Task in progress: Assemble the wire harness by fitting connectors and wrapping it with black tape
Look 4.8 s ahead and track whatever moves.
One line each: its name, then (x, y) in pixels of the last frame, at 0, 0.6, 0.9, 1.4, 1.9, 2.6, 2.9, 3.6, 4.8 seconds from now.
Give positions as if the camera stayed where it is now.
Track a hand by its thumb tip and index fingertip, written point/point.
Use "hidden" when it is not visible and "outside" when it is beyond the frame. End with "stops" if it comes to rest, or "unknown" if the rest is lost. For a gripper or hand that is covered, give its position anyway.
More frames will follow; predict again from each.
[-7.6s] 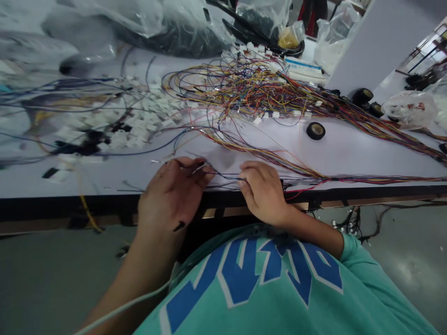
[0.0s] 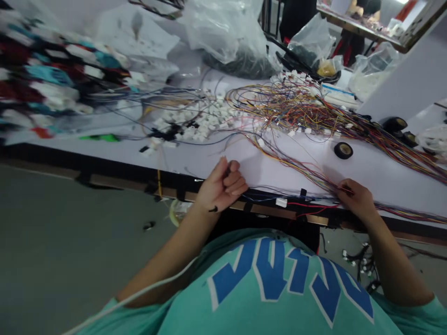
multicolored wire harness: (304, 171) (304, 172) (303, 172) (301, 172) (303, 171) (292, 173) (302, 177) (304, 174) (301, 171)
left hand: (221, 152)/(232, 171) (240, 161)/(229, 175) (240, 160)/(231, 175) (240, 161)/(234, 175) (241, 161)/(236, 173) (226, 159)/(230, 157) (222, 159)/(229, 154) (250, 180)/(250, 159) (226, 162)/(233, 171)
right hand: (339, 191)/(337, 191) (348, 189)/(351, 189) (387, 174)/(374, 179) (291, 204)/(295, 216) (349, 188)/(345, 194) (281, 167)/(277, 174) (266, 176)/(262, 177) (255, 173)/(252, 180) (332, 155)/(328, 159)

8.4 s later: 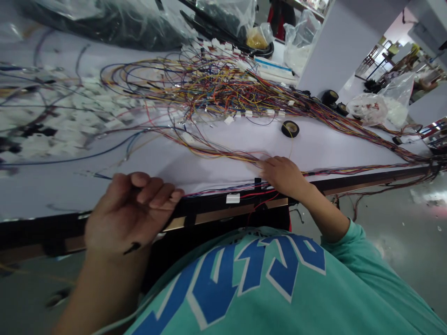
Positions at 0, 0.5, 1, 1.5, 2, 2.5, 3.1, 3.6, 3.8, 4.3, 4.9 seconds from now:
left hand: (115, 182)/(138, 184) (122, 182)/(139, 179) (130, 179)/(154, 158) (145, 172)/(162, 153) (145, 170)/(166, 156) (146, 172)/(161, 159) (143, 172)/(155, 160) (148, 169)/(155, 167) (165, 173)/(161, 160) (119, 170)/(127, 197) (113, 183)/(125, 198)
right hand: (262, 173)/(255, 167) (288, 162)/(285, 164) (287, 163)/(286, 159) (291, 169)/(288, 163) (308, 133)/(308, 133) (312, 140)/(311, 149) (355, 138)/(365, 139) (228, 136)/(234, 149) (201, 174)/(211, 182) (255, 155)/(253, 156) (262, 146)/(264, 150)

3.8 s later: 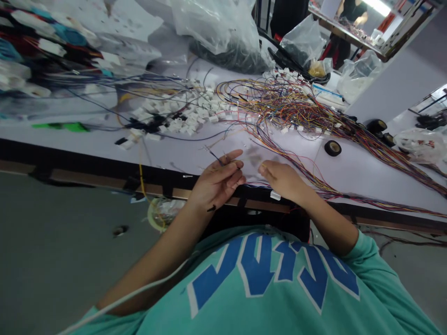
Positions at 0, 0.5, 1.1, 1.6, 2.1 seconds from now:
left hand: (239, 162)/(241, 152) (213, 153)/(218, 172) (207, 160)/(219, 173) (209, 162)/(218, 177) (220, 152)/(218, 177)
right hand: (257, 169)/(260, 177) (297, 164)/(294, 165) (307, 158)/(308, 162) (302, 166)/(302, 169) (301, 183)/(300, 183)

